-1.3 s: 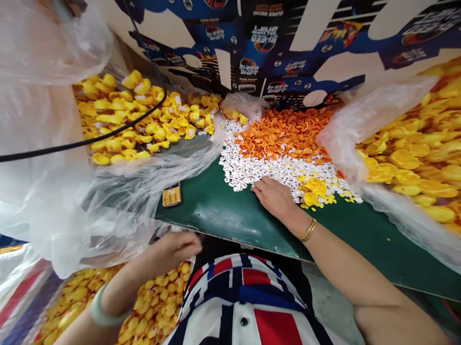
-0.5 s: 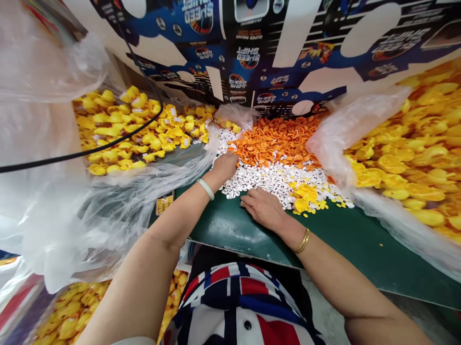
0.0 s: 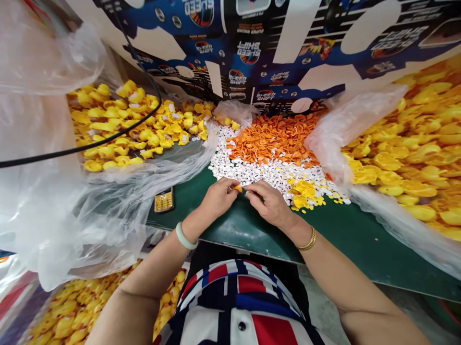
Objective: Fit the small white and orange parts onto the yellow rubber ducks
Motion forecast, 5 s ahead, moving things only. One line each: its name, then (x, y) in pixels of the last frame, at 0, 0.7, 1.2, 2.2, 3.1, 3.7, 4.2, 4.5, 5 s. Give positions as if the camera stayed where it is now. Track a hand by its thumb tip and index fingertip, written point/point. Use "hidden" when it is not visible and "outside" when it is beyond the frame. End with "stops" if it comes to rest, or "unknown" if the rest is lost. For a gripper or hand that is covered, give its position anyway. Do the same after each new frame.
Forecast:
orange duck beak: (238, 188) (242, 196) (240, 195) (242, 196) (235, 196) (249, 181) (250, 187) (245, 201) (246, 209)
small white eye piece: hidden (247, 193) (246, 192) (246, 191) (239, 192) (253, 180) (252, 182) (247, 194) (246, 204)
yellow duck half with white insert: hidden hidden hidden hidden (203, 145) (247, 195) (237, 202) (233, 209) (235, 216)
left hand: (236, 191)/(241, 186) (243, 196)/(241, 192) (244, 200)/(244, 193) (242, 193)/(242, 197) (204, 156)/(200, 155) (250, 208)/(241, 186) (239, 197)/(242, 194) (237, 205)/(240, 198) (240, 209)/(244, 204)
right hand: (247, 195)/(242, 192) (248, 194)/(246, 193) (247, 195)/(243, 195) (242, 201)/(243, 189) (238, 198)/(236, 191) (253, 184)/(250, 179) (252, 191)/(247, 181) (249, 204)/(244, 195) (247, 214)/(244, 205)

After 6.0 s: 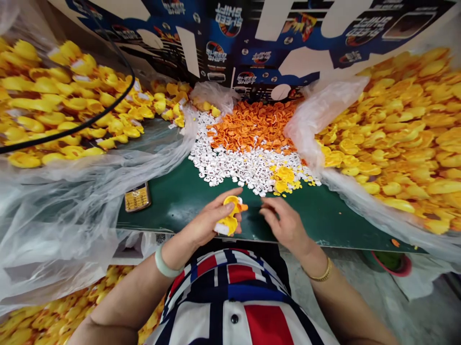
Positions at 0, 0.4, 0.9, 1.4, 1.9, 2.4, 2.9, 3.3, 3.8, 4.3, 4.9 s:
orange duck beak: (244, 207) (241, 183) (235, 182) (233, 181) (232, 182) (233, 182) (235, 181) (233, 185) (237, 190) hidden hidden
yellow duck half with white insert: (229, 217) (230, 194) (228, 193) (227, 192) (226, 193) (227, 193) (229, 192) (225, 197) (228, 199) (218, 198) (217, 200)
plain yellow duck half: hidden hidden hidden hidden hidden hidden (291, 196) (266, 203) (260, 198) (225, 198) (226, 198)
left hand: (235, 203)/(241, 192) (233, 177)/(239, 175) (230, 177)/(233, 176) (230, 175)/(231, 176) (228, 176)/(229, 177) (228, 175)/(230, 177) (229, 175)/(232, 175) (223, 175)/(231, 179) (217, 173)/(237, 182) (211, 174)/(235, 184) (211, 174)/(234, 185)
right hand: (264, 210)/(260, 199) (275, 195)/(275, 194) (267, 194)/(265, 195) (237, 209)/(233, 208) (234, 210)/(229, 207) (263, 192)/(261, 182) (294, 193)/(287, 183) (278, 198)/(275, 186) (253, 212)/(254, 191) (224, 210)/(218, 192) (226, 210)/(217, 194)

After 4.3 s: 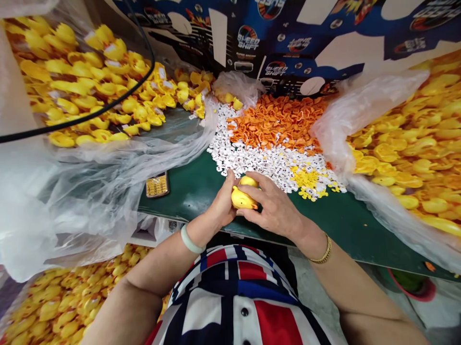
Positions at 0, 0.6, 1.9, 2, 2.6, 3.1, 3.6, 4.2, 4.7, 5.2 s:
orange duck beak: hidden hidden (264, 200) (263, 202) (234, 191) hidden hidden hidden hidden hidden
yellow duck half with white insert: (236, 195) (236, 197) (248, 204) (248, 205) (240, 202) (239, 207) (233, 214) (246, 209) (234, 225) hidden
plain yellow duck half: (245, 195) (245, 195) (254, 202) (254, 203) (244, 200) (243, 205) (235, 210) (250, 207) (237, 222) hidden
left hand: (231, 169)/(255, 182) (231, 169)/(254, 182) (256, 216)/(257, 187) (254, 216)/(254, 190) (246, 201)/(240, 181) (242, 187)/(237, 186) (245, 189)/(237, 186) (241, 193)/(241, 187) (232, 200)/(234, 208) unknown
right hand: (243, 207)/(238, 189) (244, 208)/(237, 190) (253, 214)/(252, 191) (251, 213)/(250, 194) (236, 215)/(246, 189) (232, 217)/(241, 196) (240, 221)/(237, 206) (234, 227)/(250, 191) (223, 241)/(231, 213) (239, 139)/(235, 141)

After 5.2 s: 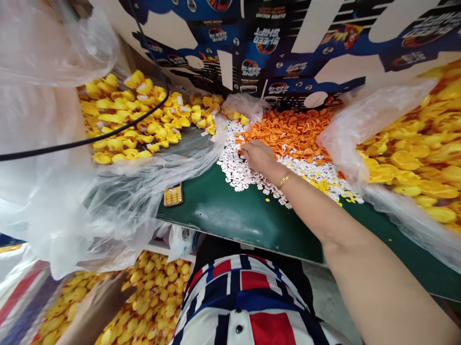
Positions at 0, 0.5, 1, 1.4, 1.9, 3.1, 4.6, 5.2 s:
orange duck beak: hidden (256, 152) (255, 209) (245, 212) (238, 206) (247, 207) (270, 191) (269, 196)
small white eye piece: hidden hidden hidden hidden hidden (250, 203) (275, 188) (270, 189)
yellow duck half with white insert: hidden hidden hidden hidden hidden hidden (260, 208) (256, 222)
right hand: (246, 151)/(242, 153) (256, 154)/(254, 155) (261, 208)/(258, 213) (262, 196)/(256, 196) (258, 204)/(255, 206) (250, 214)/(250, 201) (275, 192)/(275, 187) (269, 202)/(266, 191)

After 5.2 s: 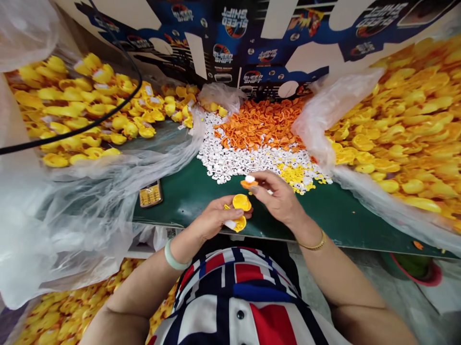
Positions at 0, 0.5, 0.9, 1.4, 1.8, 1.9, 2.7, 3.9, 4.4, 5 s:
orange duck beak: (249, 185) (250, 203) (247, 208) (247, 217) (250, 216) (247, 209) (244, 187) (239, 181) (243, 184) (234, 179)
small white eye piece: (250, 178) (248, 199) (247, 204) (245, 210) (247, 208) (243, 201) hidden hidden hidden hidden
yellow duck half with white insert: (238, 212) (237, 209) (236, 214) (233, 226) (234, 225) (232, 218) (235, 198) (233, 193) (234, 196) (228, 192)
plain yellow duck half: hidden hidden hidden hidden hidden hidden hidden hidden (343, 155) (279, 199)
tiny yellow disc: hidden hidden (250, 194) (250, 194) (250, 194) (250, 194) (250, 203) hidden (240, 209) (235, 203)
left hand: (246, 213)/(248, 205) (247, 209)/(244, 196) (240, 199)/(245, 197) (235, 209)/(245, 205) (237, 209)/(248, 199) (235, 203)/(245, 194) (234, 181)/(242, 176) (232, 177)/(236, 176) (233, 179)/(239, 177) (224, 175)/(230, 175)
right hand: (249, 190)/(246, 180) (249, 207)/(246, 201) (251, 210)/(243, 202) (249, 221)/(241, 206) (253, 217)/(245, 205) (254, 209)/(248, 199) (256, 204)/(250, 203) (246, 218)/(234, 209) (339, 163)/(332, 154) (286, 205)/(280, 190)

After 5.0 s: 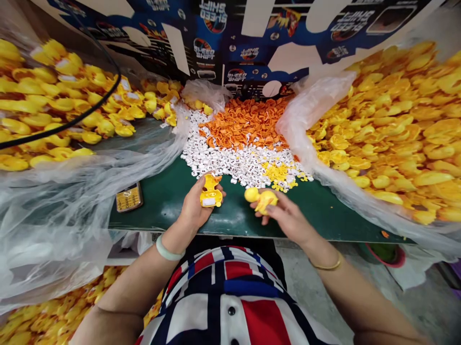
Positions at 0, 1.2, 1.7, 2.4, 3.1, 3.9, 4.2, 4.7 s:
orange duck beak: (218, 179) hidden hidden hidden hidden (204, 194) hidden hidden
yellow duck half with white insert: (211, 193) (214, 198) (207, 198) (207, 199) (216, 202) (212, 204) (212, 211) (202, 215)
plain yellow duck half: (261, 198) (226, 195) (216, 196) (215, 196) (221, 199) (216, 202) (215, 208) (206, 214)
left hand: (206, 176)/(213, 175) (204, 173)/(227, 180) (200, 174)/(223, 181) (198, 174)/(222, 181) (224, 213)/(224, 184) (213, 205)/(206, 183) (208, 193)/(210, 197) (197, 192)/(200, 201)
right hand: (268, 204)/(263, 189) (225, 212)/(223, 189) (211, 208)/(207, 194) (211, 208)/(206, 193) (220, 210)/(219, 191) (212, 217)/(217, 197) (205, 226)/(213, 194) (195, 234)/(204, 208)

